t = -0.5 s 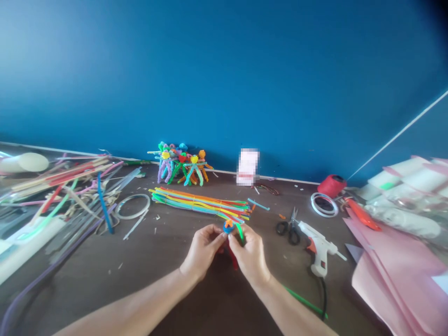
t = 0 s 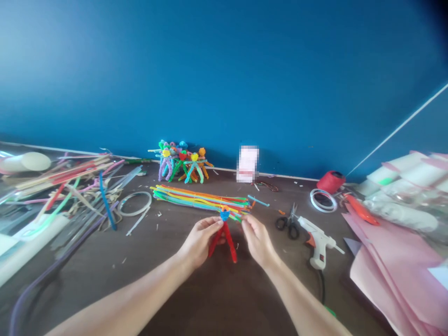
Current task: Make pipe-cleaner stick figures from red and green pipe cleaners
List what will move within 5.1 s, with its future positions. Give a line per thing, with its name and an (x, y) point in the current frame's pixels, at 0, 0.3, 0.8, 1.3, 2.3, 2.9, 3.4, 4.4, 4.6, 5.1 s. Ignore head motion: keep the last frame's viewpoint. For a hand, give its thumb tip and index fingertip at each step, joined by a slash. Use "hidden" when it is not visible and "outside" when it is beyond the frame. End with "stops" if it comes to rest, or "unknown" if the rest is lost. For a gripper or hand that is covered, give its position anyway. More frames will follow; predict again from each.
pipe-cleaner figure with red legs and blue torso: (225, 225) (225, 225) (227, 228) (227, 229) (222, 226) (223, 226) (224, 225) (224, 233) (220, 235) (224, 233)
green pipe cleaner: (237, 218) (235, 222) (237, 227) (236, 230) (269, 275) (252, 256) (249, 256) (235, 241) (297, 326) (304, 330)
white hot glue gun: (318, 240) (318, 240) (318, 240) (318, 240) (294, 232) (260, 222) (255, 228) (319, 247) stops
left hand: (224, 221)/(222, 222) (224, 223)/(223, 223) (226, 226)/(225, 226) (228, 227)/(228, 226) (223, 221)/(223, 223) (224, 221)/(223, 225) (224, 221)/(226, 225) (227, 230)/(227, 235) (223, 230)/(221, 238) (225, 228)/(224, 236)
right hand: (244, 220)/(238, 225) (238, 224)/(234, 228) (235, 228)/(232, 235) (233, 232)/(227, 234) (301, 250)/(300, 249) (269, 244)/(272, 238) (267, 251)/(270, 243) (236, 243)/(229, 242) (232, 244)/(228, 243) (237, 239)/(236, 247)

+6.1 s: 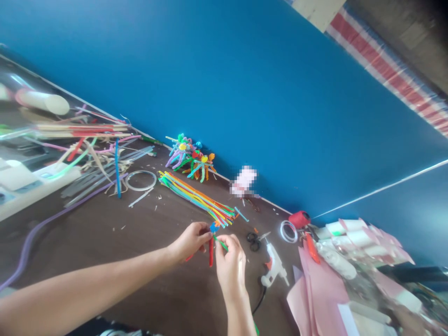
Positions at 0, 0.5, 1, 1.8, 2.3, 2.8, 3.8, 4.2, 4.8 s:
green pipe cleaner: (224, 246) (235, 284) (223, 287) (219, 265) (219, 248) (217, 243) (225, 283) (212, 236) hidden
right hand: (221, 243)/(217, 241) (221, 237)/(222, 241) (216, 242)/(218, 245) (215, 238)/(211, 240) (213, 243)/(209, 239) (218, 236)/(217, 239) (213, 240)/(215, 245) (213, 238)/(213, 242) (217, 238)/(212, 240)

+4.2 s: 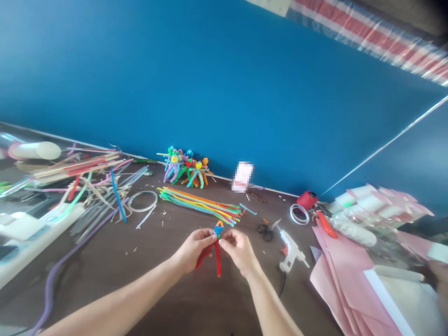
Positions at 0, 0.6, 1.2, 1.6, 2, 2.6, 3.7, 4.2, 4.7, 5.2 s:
left hand: (220, 235)/(219, 239) (220, 238)/(219, 241) (221, 241)/(218, 245) (219, 245)/(220, 246) (218, 245)/(221, 246) (218, 240)/(218, 244) (222, 244)/(218, 248) (220, 237)/(215, 238) (221, 233)/(215, 236) (225, 241)/(220, 243)
right hand: (221, 239)/(222, 242) (225, 238)/(221, 241) (225, 242)/(222, 244) (226, 243)/(223, 245) (227, 242)/(224, 244) (226, 238)/(222, 239) (227, 241)/(224, 246) (226, 240)/(228, 231) (223, 244)/(218, 247) (229, 236)/(228, 241)

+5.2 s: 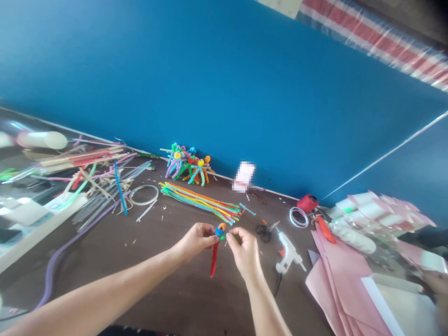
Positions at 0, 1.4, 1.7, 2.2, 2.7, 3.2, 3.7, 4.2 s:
green pipe cleaner: (223, 238) (245, 279) (220, 238) (220, 243) (244, 281) (217, 238) (247, 283) (216, 237)
right hand: (228, 234)/(226, 238) (226, 231)/(226, 239) (220, 235)/(222, 246) (217, 245)/(213, 248) (225, 236)/(223, 243) (217, 244)/(218, 256) (226, 234)/(224, 245) (215, 244)/(218, 260)

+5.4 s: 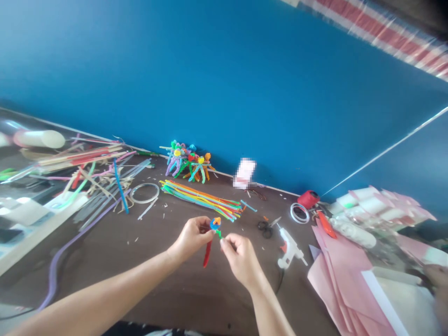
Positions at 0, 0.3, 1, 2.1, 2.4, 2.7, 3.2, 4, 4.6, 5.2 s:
green pipe cleaner: (220, 235) (250, 288) (248, 304) (259, 270) (259, 270) (227, 239) (245, 279) (220, 227) (252, 279) (221, 232)
right hand: (223, 239)/(226, 255) (229, 231)/(231, 246) (219, 241)/(221, 258) (227, 238)/(223, 234) (227, 238)/(224, 234) (228, 239)/(224, 236) (227, 235)/(228, 237) (221, 234)/(219, 243) (229, 232)/(227, 235) (221, 239)/(221, 252)

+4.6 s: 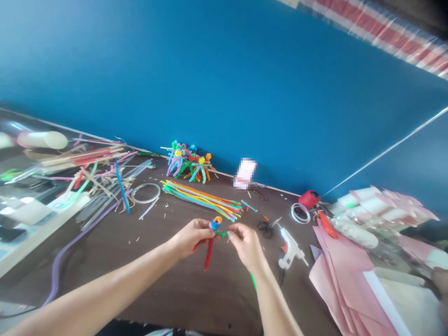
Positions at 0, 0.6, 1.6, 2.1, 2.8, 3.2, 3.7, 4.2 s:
green pipe cleaner: (253, 279) (221, 232) (246, 287) (254, 293) (247, 292) (252, 290) (245, 286) (228, 237)
left hand: (218, 234)/(219, 235) (218, 228)/(218, 229) (219, 227)/(220, 229) (218, 230)/(220, 232) (219, 225)/(219, 228) (216, 231)/(217, 235) (219, 227)/(218, 230) (216, 226)/(217, 229)
right hand: (230, 231)/(228, 234) (222, 239)/(222, 252) (224, 234)/(220, 247) (230, 235)/(231, 248) (225, 233)/(220, 247) (229, 236)/(230, 247) (227, 232)/(225, 245) (225, 238)/(229, 251)

